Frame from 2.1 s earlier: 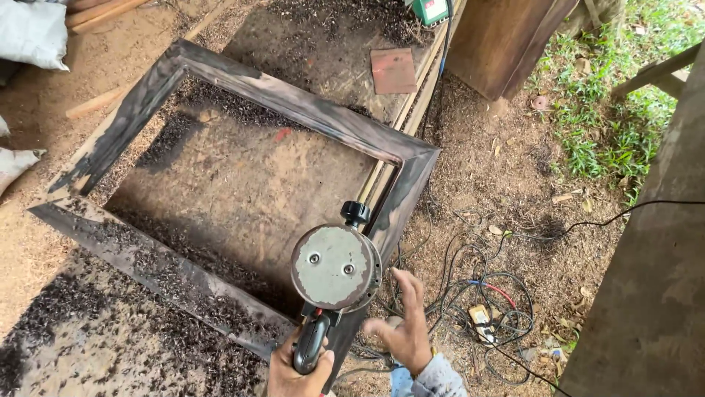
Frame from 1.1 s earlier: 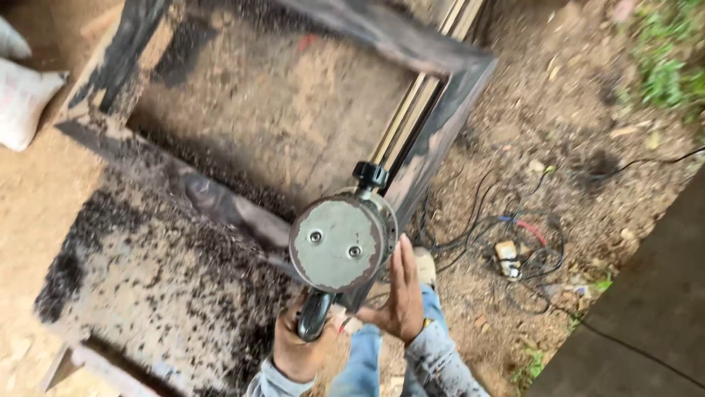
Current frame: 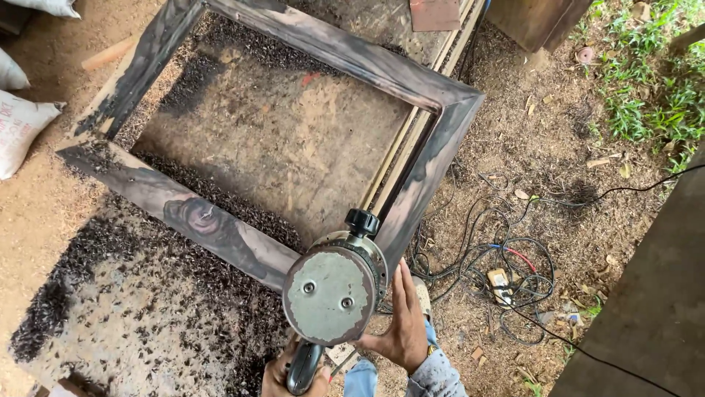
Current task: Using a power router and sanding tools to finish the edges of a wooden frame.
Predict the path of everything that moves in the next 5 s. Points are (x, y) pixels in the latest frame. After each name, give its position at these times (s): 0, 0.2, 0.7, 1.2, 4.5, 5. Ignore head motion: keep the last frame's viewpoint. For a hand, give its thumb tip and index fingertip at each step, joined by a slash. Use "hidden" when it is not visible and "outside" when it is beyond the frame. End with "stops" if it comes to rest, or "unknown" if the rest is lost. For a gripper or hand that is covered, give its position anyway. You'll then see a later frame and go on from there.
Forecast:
green and gray power router: (332, 294) (334, 294) (361, 272) (366, 272) hidden hidden
left hand: (323, 371)/(319, 365) (326, 369)/(320, 355) (340, 354)/(338, 329) (352, 350)/(354, 334) unknown
right hand: (348, 344)/(400, 263) (351, 346)/(396, 266) (400, 236)/(401, 212) (387, 224)/(364, 218) (360, 371)/(345, 332) (427, 228)/(417, 190)

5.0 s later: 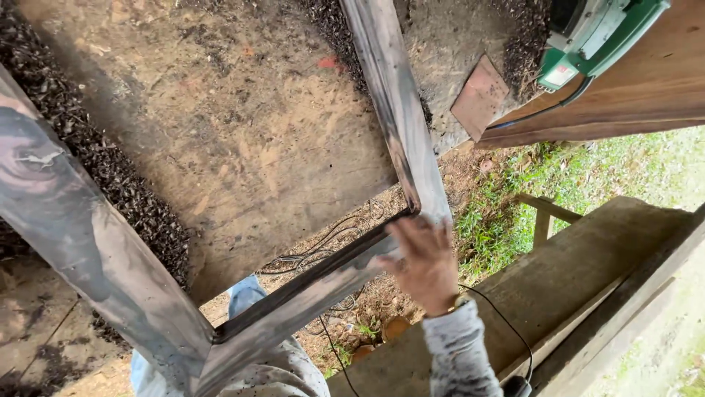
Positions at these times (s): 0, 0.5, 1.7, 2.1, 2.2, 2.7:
dark rectangular wooden frame: (215, 121) (215, 121) (215, 121) (215, 121) (233, 136) (236, 108)
right hand: (378, 262)/(395, 220) (293, 321)/(307, 264) (214, 384)/(240, 331) (265, 357)/(308, 323) (273, 341)/(308, 305) (270, 325)/(279, 308)

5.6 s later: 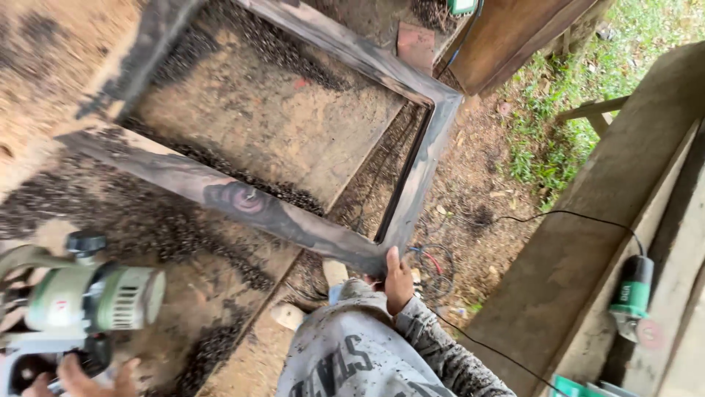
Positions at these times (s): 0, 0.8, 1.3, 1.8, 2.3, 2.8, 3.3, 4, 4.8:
dark rectangular wooden frame: (270, 119) (300, 126) (315, 113) (309, 114) (263, 144) (255, 129) (263, 127) (276, 123) (243, 151)
left hand: (138, 359)/(74, 360) (206, 201)/(215, 202) (230, 211)/(241, 208) (314, 217)/(322, 213) (327, 244)/(343, 237) (328, 245)/(347, 241) (324, 269)/(289, 245) (328, 283)/(292, 261) (227, 396)/(208, 385)
right hand: (394, 250)/(377, 258) (448, 224)/(430, 235) (460, 176)/(457, 195) unknown

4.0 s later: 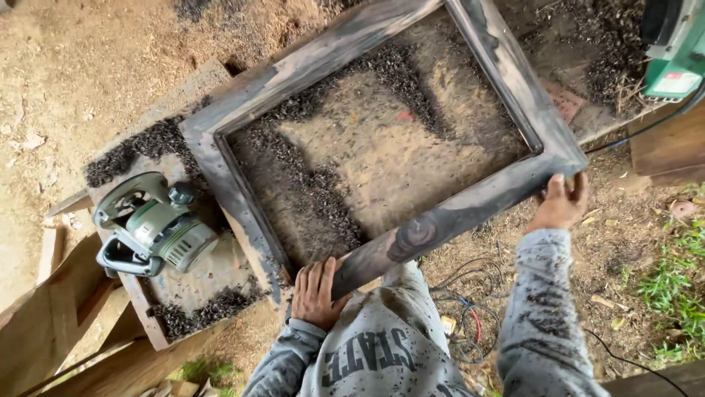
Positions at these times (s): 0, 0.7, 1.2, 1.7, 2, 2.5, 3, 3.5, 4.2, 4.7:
dark rectangular wooden frame: (380, 138) (339, 146) stops
left hand: (349, 296)/(330, 260) (230, 327)/(223, 310) (207, 294)/(196, 281) (184, 282)/(148, 271) (178, 264)/(141, 263) (177, 270)/(141, 269) (184, 289)/(150, 288) stops
right hand: (562, 176)/(581, 172) (362, 388)/(369, 365) unknown

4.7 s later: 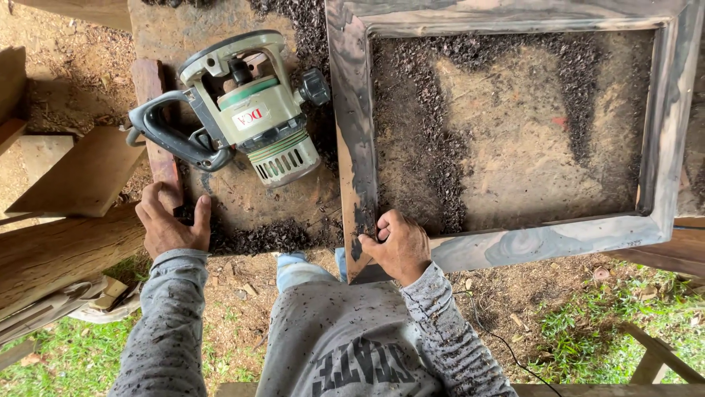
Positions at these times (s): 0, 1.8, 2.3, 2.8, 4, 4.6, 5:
green and gray power router: (252, 114) (252, 114) (252, 114) (252, 114) (266, 46) (303, 27) (426, 195)
left hand: (207, 200)/(157, 183) (198, 202)/(162, 202) unknown
right hand: (363, 238)/(383, 226) (362, 215)/(383, 183) (366, 201)/(374, 178) (324, 219)/(368, 189) (339, 240)/(381, 208) (363, 243)/(427, 209) (407, 247)/(444, 216)

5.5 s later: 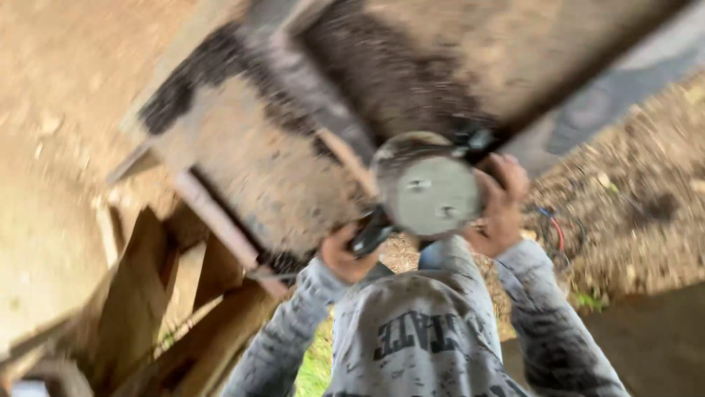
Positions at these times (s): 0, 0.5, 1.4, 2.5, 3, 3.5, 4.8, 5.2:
green and gray power router: (425, 191) (437, 140) (407, 124) (478, 131) (502, 147) (510, 158) (515, 156) (516, 151)
left hand: (379, 250)/(373, 229) (419, 208)/(414, 173) (380, 191)/(370, 162) (374, 193)/(369, 185) (382, 205)/(377, 197) (383, 210)/(379, 199) (385, 215)/(380, 203) (389, 211)/(386, 201)
right hand: (453, 220)/(478, 170) (312, 310)/(301, 298) (464, 208)/(486, 182) (469, 156)/(480, 142) (480, 165)/(495, 153) (476, 172)/(494, 155) (477, 173)/(494, 155) (478, 165)/(494, 150)

